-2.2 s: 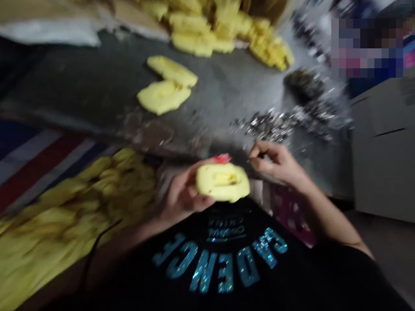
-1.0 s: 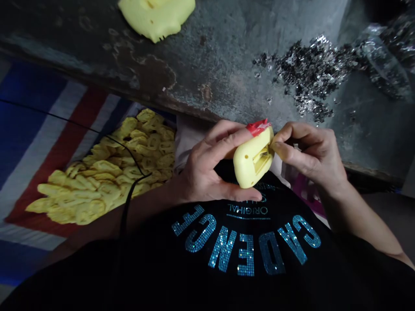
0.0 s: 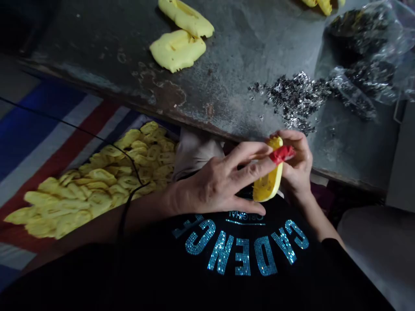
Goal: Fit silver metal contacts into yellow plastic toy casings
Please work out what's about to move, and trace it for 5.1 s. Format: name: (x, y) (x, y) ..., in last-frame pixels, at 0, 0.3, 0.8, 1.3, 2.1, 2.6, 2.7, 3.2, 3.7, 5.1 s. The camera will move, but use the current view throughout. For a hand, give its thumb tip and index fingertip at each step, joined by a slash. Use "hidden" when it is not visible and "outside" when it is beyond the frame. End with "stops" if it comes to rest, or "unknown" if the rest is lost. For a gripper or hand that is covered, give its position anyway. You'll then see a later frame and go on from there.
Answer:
yellow plastic toy casing: (268, 173) (278, 177) (268, 166) (130, 162) hidden hidden hidden hidden hidden hidden
yellow plastic toy casing: (186, 16) (186, 16) (186, 16) (185, 18) (234, 112) (266, 158) (262, 156) (245, 141) (249, 139) (253, 143)
left hand: (261, 208)/(290, 155) (268, 219)/(288, 155) (258, 204)/(274, 156) (125, 164)/(124, 160) (216, 107)/(224, 107) (264, 140)/(260, 110) (260, 142)/(254, 112) (244, 139)/(237, 124) (248, 136)/(242, 123) (250, 142)/(249, 128)
right hand: (269, 163)/(277, 137) (284, 173)/(297, 145) (275, 159)/(292, 129) (195, 45)/(207, 32) (243, 146)/(255, 86) (270, 153)/(261, 129) (271, 145)/(262, 133) (306, 146)/(303, 146) (300, 140)/(297, 140) (299, 141)/(296, 142)

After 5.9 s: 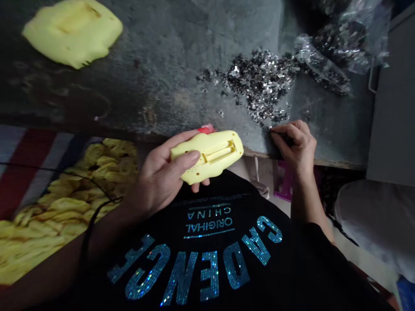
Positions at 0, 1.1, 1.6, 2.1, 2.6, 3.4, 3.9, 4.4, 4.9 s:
yellow plastic toy casing: (207, 155) (200, 176) (201, 175) (204, 174) (213, 169) (247, 194) (181, 138) (169, 169) (159, 153)
small silver metal contact: (270, 130) (231, 150) (227, 152) (228, 153) (233, 157) hidden hidden hidden hidden
left hand: (206, 151)/(209, 131) (206, 177)/(193, 155) (207, 175)/(195, 154) (205, 174)/(196, 151) (221, 190)/(204, 164) (247, 249)/(257, 168) (186, 164)/(184, 138) unknown
right hand: (275, 134)/(273, 135) (238, 157)/(230, 158) (239, 162)/(223, 159) (244, 161)/(225, 157) (230, 161)/(229, 143) (260, 169)/(257, 149) (216, 170)/(215, 142) (193, 159)/(201, 153) (232, 113)/(227, 110)

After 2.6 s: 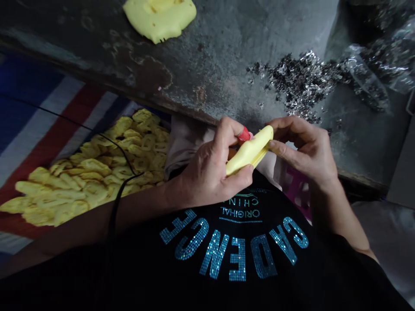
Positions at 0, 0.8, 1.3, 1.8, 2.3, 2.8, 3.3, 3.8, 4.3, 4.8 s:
yellow plastic toy casing: (250, 151) (278, 179) (228, 117) (214, 142) (214, 125) (226, 132) (234, 148) (233, 150) (231, 146) (257, 149)
small silver metal contact: hidden hidden hidden hidden (262, 104) (257, 127) (255, 146) (250, 148) (241, 146) hidden
left hand: (255, 170)/(248, 143) (270, 230)/(295, 156) (229, 141)/(229, 119) unknown
right hand: (266, 147)/(266, 131) (293, 160)/(296, 140) (253, 152)/(254, 127) (241, 135)/(239, 135) (267, 107)/(262, 103) (258, 134)/(257, 128) (261, 152)/(254, 149) (259, 156)/(246, 153) (264, 149)/(259, 138) (255, 151)/(260, 121)

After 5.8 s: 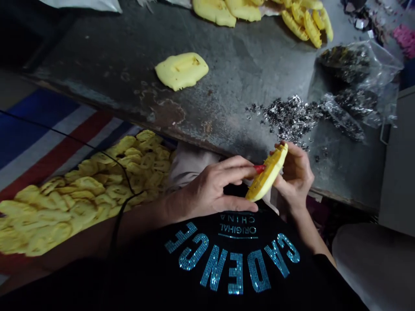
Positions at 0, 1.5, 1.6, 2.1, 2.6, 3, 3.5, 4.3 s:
yellow plastic toy casing: (267, 174) (209, 148) (211, 150) (217, 158) (222, 164) (223, 164) (223, 164) (228, 168)
small silver metal contact: hidden hidden hidden (250, 163) (236, 158) (237, 159) (235, 161) hidden
left hand: (255, 214)/(268, 174) (201, 157)/(204, 128) (203, 158)/(206, 128) (211, 168)/(214, 136) (225, 188)/(222, 142) (225, 191)/(223, 144) (226, 194)/(225, 146) (231, 198)/(234, 153)
right hand: (267, 172)/(283, 145) (254, 159)/(246, 151) (256, 166)/(246, 157) (254, 166)/(254, 164) (239, 158)/(243, 162) (239, 158)/(246, 164) (234, 156)/(242, 162) (235, 168)/(240, 141)

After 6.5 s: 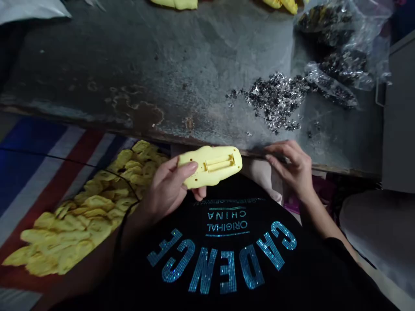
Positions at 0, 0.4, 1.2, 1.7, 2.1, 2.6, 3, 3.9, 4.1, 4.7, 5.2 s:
yellow plastic toy casing: (209, 166) (224, 161) (227, 163) (232, 160) (230, 159) (215, 161) (213, 160) (223, 163) (240, 176) (255, 190) (200, 157)
small silver metal contact: hidden hidden hidden (280, 141) (262, 149) (248, 148) (247, 150) (246, 155) hidden hidden hidden
left hand: (204, 163)/(210, 163) (221, 159)/(221, 148) (224, 161)/(223, 145) (229, 156)/(227, 146) (229, 159)/(229, 143) (220, 163)/(220, 142) (220, 160)/(222, 142) (234, 187)/(229, 148) (241, 215)/(242, 151) (250, 234)/(269, 162) (223, 166)/(208, 152)
right hand: (262, 160)/(261, 150) (280, 135)/(280, 134) (282, 137)/(283, 142) (285, 144)/(284, 143) (266, 156)/(264, 153) (255, 157)/(248, 155) (256, 158)/(243, 151) (245, 158)/(245, 141) (250, 162)/(251, 144) (267, 169)/(273, 148) (237, 167)/(237, 128)

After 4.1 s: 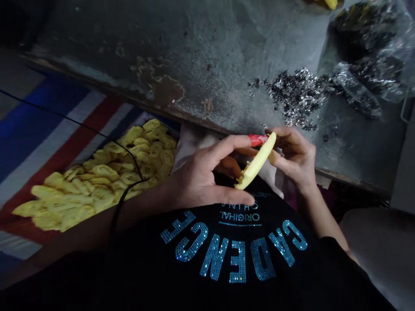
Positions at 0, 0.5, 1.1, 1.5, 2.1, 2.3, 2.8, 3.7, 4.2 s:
yellow plastic toy casing: (257, 162) (269, 176) (229, 137) (211, 150) (211, 142) (220, 142) (230, 151) (234, 153) (234, 153)
small silver metal contact: hidden hidden hidden hidden hidden (264, 128) (255, 147) (247, 152) (242, 153)
left hand: (249, 202)/(260, 139) (254, 223)/(284, 155) (238, 151)/(225, 134) (218, 195)/(203, 127) (200, 163)/(202, 120) (213, 167)/(214, 117) (228, 186)/(227, 124) (238, 189)/(236, 134) (237, 187)/(239, 134)
right hand: (264, 153)/(267, 135) (279, 163)/(291, 142) (250, 155)/(257, 116) (227, 143)/(230, 142) (269, 126)/(264, 124) (265, 129)/(263, 129) (257, 151)/(258, 149) (251, 157)/(245, 159) (254, 156)/(257, 137)

